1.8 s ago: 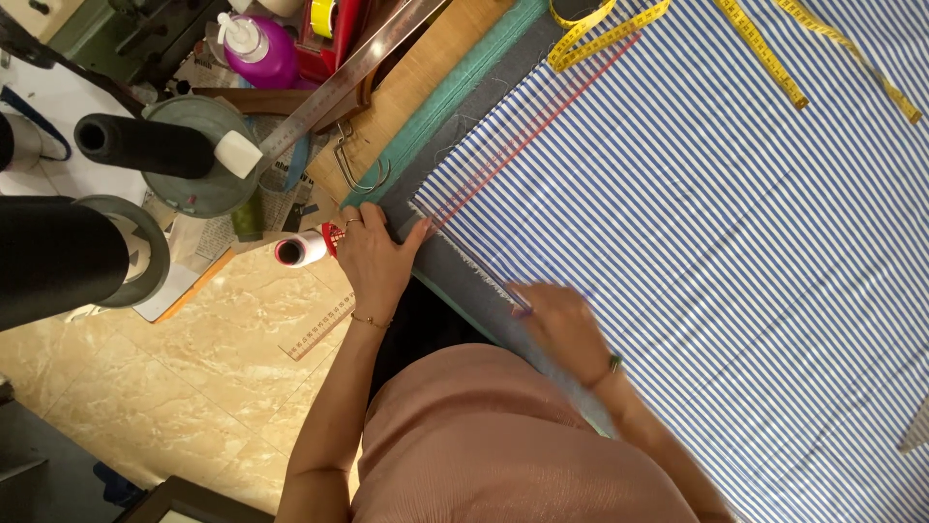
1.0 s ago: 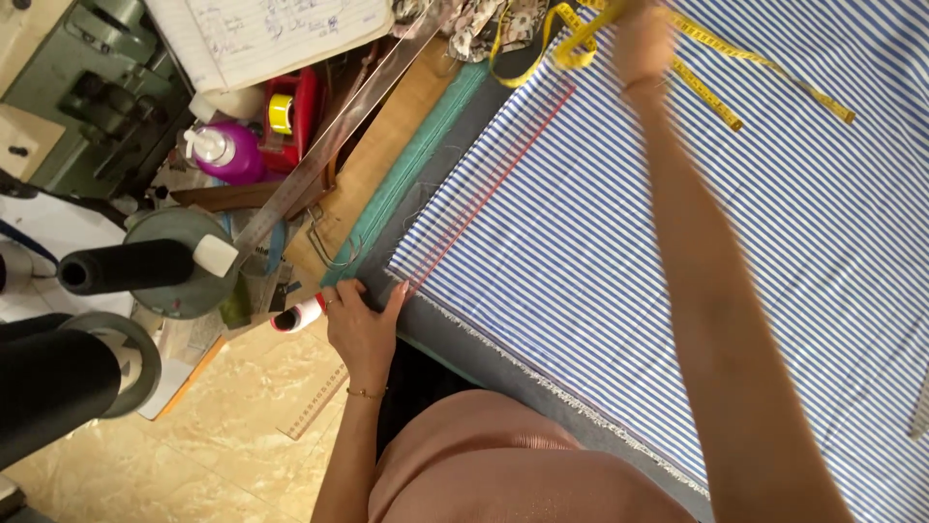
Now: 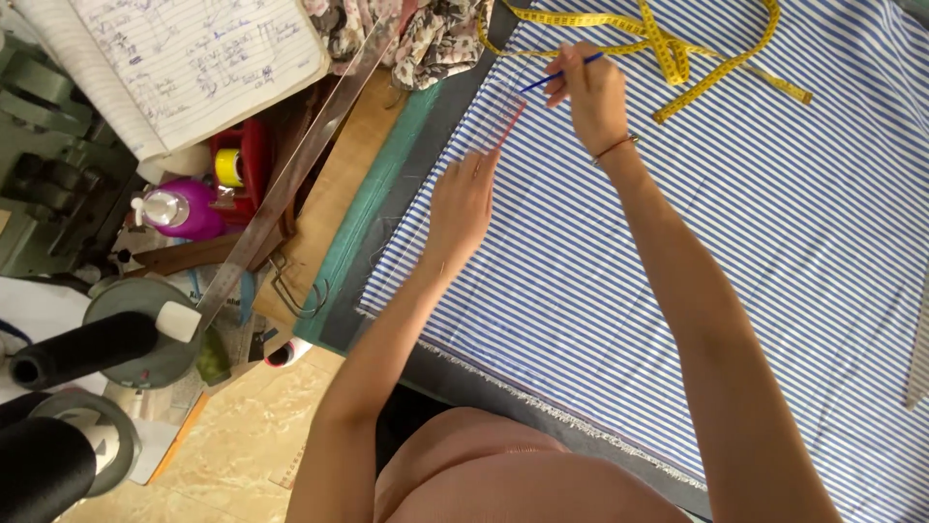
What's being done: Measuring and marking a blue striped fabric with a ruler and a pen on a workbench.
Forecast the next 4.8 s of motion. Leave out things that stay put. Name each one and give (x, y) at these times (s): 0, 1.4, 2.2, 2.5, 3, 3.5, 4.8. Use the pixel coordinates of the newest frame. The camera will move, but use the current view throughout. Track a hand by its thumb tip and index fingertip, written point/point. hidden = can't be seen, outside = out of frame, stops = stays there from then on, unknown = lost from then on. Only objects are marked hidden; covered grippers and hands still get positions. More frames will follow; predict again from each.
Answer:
clear ruler with red edge: (449, 203) (451, 196) (447, 205) (459, 202) (474, 182) (508, 273) (605, 269)
blue pen: (560, 74) (535, 79) (559, 90) (568, 215) (583, 417) (562, 426) (834, 359)
left hand: (486, 179)/(493, 149) (488, 112)/(507, 98) (485, 126)/(510, 110) (470, 216)/(452, 189) (463, 233)/(444, 233) (474, 57)/(492, 84) (508, 221)/(500, 206)
right hand: (568, 46)/(550, 71) (546, 44)/(536, 68) (574, 63)/(563, 86) (639, 280)/(613, 285) (585, 403)/(571, 393) (536, 403)/(545, 374) (854, 362)/(830, 353)

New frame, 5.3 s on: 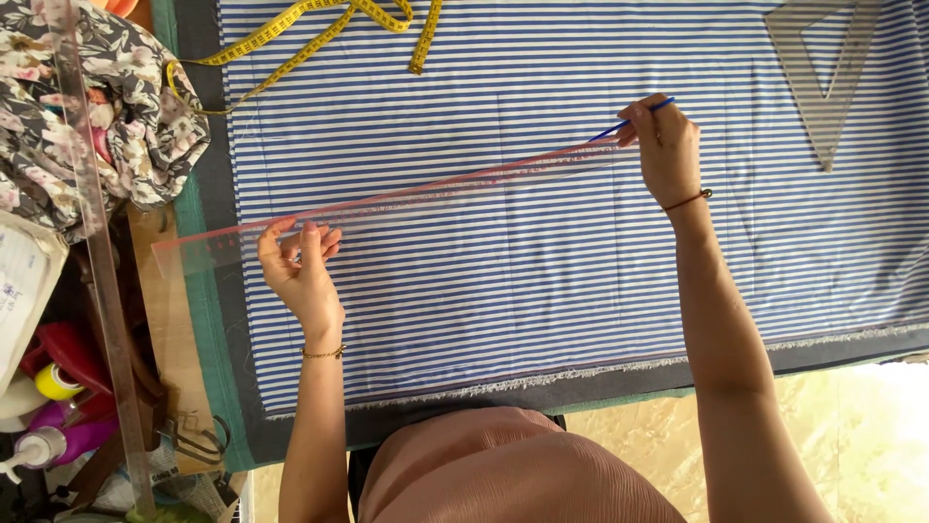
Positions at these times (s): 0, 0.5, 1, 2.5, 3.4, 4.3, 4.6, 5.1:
clear ruler with red edge: (414, 199) (407, 200) (404, 201) (410, 191) (332, 211) (328, 187) (323, 183) (330, 178)
blue pen: (630, 121) (650, 111) (592, 126) (532, 149) (545, 154) (491, 153) (487, 152) (377, 156)
left hand: (310, 225)/(294, 219) (308, 224)/(289, 216) (310, 220)/(292, 212) (298, 198)/(289, 199) (200, 232)/(186, 226) (209, 194)/(192, 194) (206, 188)/(192, 190) (207, 174)/(195, 175)
right hand: (636, 103)/(625, 116) (656, 95)/(644, 107) (600, 118)/(590, 121) (529, 140)/(521, 148) (549, 141)/(542, 149) (489, 140)/(490, 147) (478, 144)/(482, 150) (368, 148)/(373, 149)

